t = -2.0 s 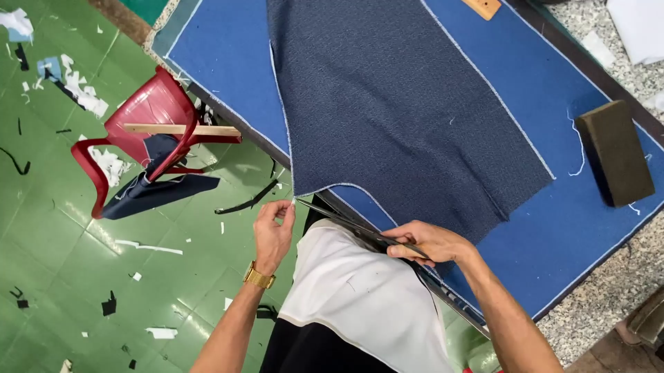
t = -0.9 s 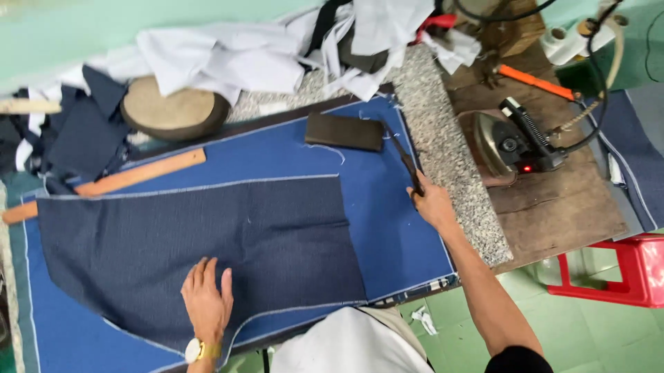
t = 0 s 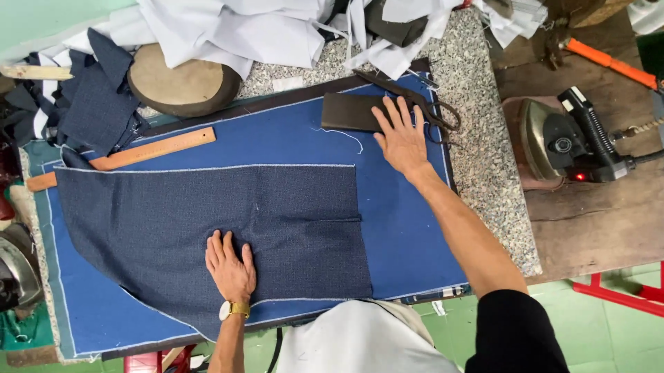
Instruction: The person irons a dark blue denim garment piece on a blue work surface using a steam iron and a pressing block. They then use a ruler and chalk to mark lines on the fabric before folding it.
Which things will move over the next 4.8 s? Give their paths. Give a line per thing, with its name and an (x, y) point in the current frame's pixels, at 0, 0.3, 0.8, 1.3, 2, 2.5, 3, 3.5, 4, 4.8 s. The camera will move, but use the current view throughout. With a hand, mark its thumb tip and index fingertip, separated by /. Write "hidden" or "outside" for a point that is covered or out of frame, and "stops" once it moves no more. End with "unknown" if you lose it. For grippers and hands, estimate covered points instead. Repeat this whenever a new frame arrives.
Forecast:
dark blue denim garment piece: (218, 238) (218, 238) (218, 238) (218, 238) (218, 238) (218, 238) (218, 238) (218, 238) (195, 230) (198, 230)
dark rectangular pressing block: (363, 113) (369, 96) stops
steam iron with black handle: (569, 142) (569, 142) (569, 142) (569, 142) (571, 141) (573, 142) (550, 197) (366, 189) (292, 167) (425, 192)
left hand: (247, 246)/(230, 233) (249, 245)/(230, 231) (250, 251)/(228, 232) (333, 245)/(316, 195) (334, 245)/(318, 194) (333, 246)/(316, 196) (334, 241)/(316, 195) (223, 195)/(206, 180) (213, 189)/(202, 168) (210, 191)/(198, 167)
right hand: (374, 137)/(375, 109) (349, 151)/(346, 136) (342, 217)/(345, 184) (342, 257)/(352, 200) (553, 139)/(588, 109) (565, 123)/(577, 127) (529, 177)/(551, 169) (320, 206)/(341, 190) (241, 183)/(261, 167) (397, 169)/(430, 161)

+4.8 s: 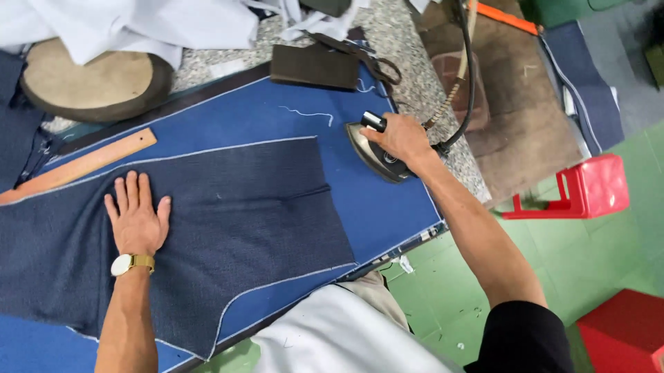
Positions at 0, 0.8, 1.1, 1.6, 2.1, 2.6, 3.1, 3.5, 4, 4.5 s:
steam iron with black handle: (386, 150) (401, 157) (399, 152) (392, 169) (375, 186) (348, 193) (346, 188) (375, 188) (352, 189) (315, 193)
left hand: (166, 197)/(143, 174) (242, 251)/(212, 235) (253, 268)/(224, 249) (314, 208)/(290, 179) (326, 214)/(301, 171) (304, 224)/(275, 179) (269, 230)/(238, 202) (300, 210)/(283, 178) (303, 218)/(281, 175) (222, 206)/(195, 179)
right hand: (361, 130)/(386, 118) (394, 171)/(406, 116) (383, 161)/(403, 124) (358, 172)/(365, 148) (345, 197)/(347, 177) (313, 210)/(313, 197) (310, 208)/(313, 196) (342, 198)/(349, 189) (318, 204)/(319, 191) (283, 221)/(282, 206)

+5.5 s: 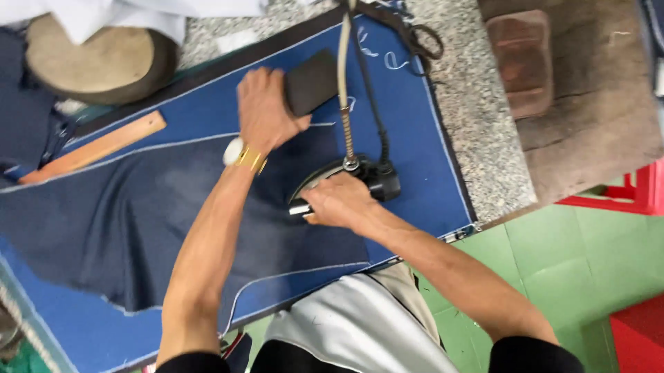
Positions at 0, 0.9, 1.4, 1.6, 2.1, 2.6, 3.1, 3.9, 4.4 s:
dark rectangular pressing block: (296, 91) (313, 206) (326, 197) (328, 198) (328, 195) (330, 199) (330, 197) (331, 195) (306, 172)
steam iron with black handle: (342, 192) (421, 196) (540, 168) (568, 108) (547, 70) (553, 75) stops
long wavy white thread: (330, 99) (330, 99) (330, 99) (330, 99) (330, 99) (330, 99) (330, 99) (466, 174) hidden
small tangled white thread: (364, 44) (364, 44) (364, 44) (364, 44) (364, 44) (364, 46) (338, 90) (467, 174) hidden
left hand: (309, 120)/(283, 83) (318, 226)/(311, 183) (331, 216)/(325, 176) (332, 216)/(327, 176) (333, 210)/(326, 172) (333, 218)/(328, 176) (333, 218)/(327, 175) (336, 213)/(330, 173) (312, 194)/(302, 156)
right hand: (309, 219)/(315, 204) (384, 209)/(394, 201) (513, 143)/(535, 147) (550, 74)/(569, 89) (536, 26)/(585, 8) (366, 60)/(368, 44) (350, 94)/(351, 95) (478, 178)/(480, 178) (452, 334)/(453, 338)

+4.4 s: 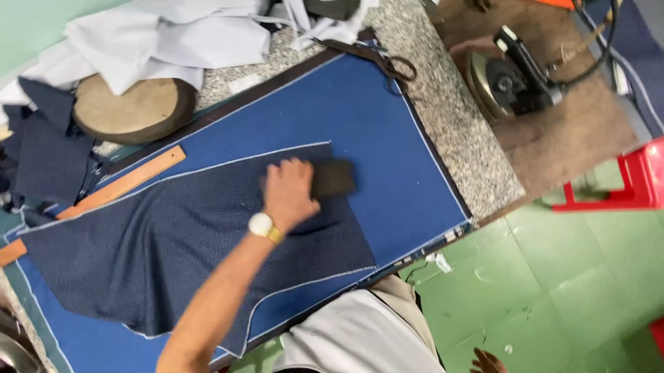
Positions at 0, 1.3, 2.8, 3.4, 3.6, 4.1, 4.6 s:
dark blue denim garment piece: (197, 243) (214, 284) (238, 228) stops
dark rectangular pressing block: (309, 181) (230, 119) stops
steam iron with black handle: (510, 80) (510, 80) (510, 80) (510, 80) (510, 80) (512, 83) (531, 111)
left hand: (316, 202)/(304, 169) (253, 290)/(245, 270) (235, 295)/(206, 274) (330, 237)/(312, 213) stops
right hand: (476, 347)/(479, 354) (334, 223)/(322, 222) (357, 236)/(352, 216) (359, 210)/(357, 185) (444, 128)/(451, 105) (504, 61)/(515, 54) (516, 87)/(530, 86)

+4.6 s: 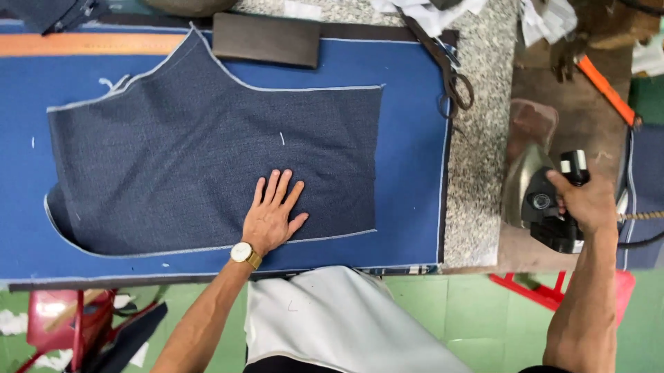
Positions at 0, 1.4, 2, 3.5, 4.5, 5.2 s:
steam iron with black handle: (550, 200) (364, 241) (346, 179) (393, 219) (343, 160) (337, 176)
left hand: (308, 214)/(302, 182) (198, 189)/(181, 161) stops
right hand: (551, 172)/(563, 178) (325, 242)/(338, 225) (305, 178)/(317, 166) (357, 213)/(372, 194) (297, 185)/(312, 163) (294, 162)/(307, 155)

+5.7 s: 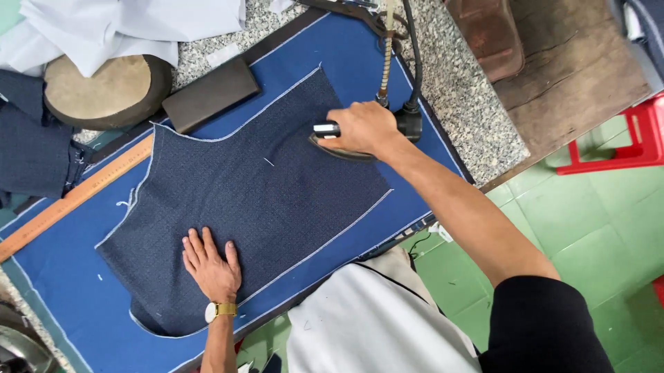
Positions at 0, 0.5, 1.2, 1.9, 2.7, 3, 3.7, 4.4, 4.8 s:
dark rectangular pressing block: (211, 94) (211, 94) (211, 94) (208, 93) (229, 265) (234, 266) (320, 175) (324, 162) (323, 162)
steam iron with black handle: (363, 132) (354, 172) (322, 167) (322, 164) (322, 161) (328, 152) (391, 117) (419, 115) (417, 117)
left hand: (230, 243)/(206, 229) (231, 242)/(205, 230) (218, 195)/(192, 184) (225, 114)/(194, 78) (245, 278)/(211, 259) (249, 283)/(213, 258) (329, 196)/(313, 158) (335, 182)/(318, 143) (334, 182)/(317, 143)
right hand: (319, 144)/(335, 130) (324, 208)/(335, 193) (283, 191)/(291, 165) (279, 190)/(297, 170) (280, 189)/(298, 168) (291, 174)/(298, 157) (345, 121)/(358, 108) (375, 108)/(395, 99) (377, 112)/(394, 100)

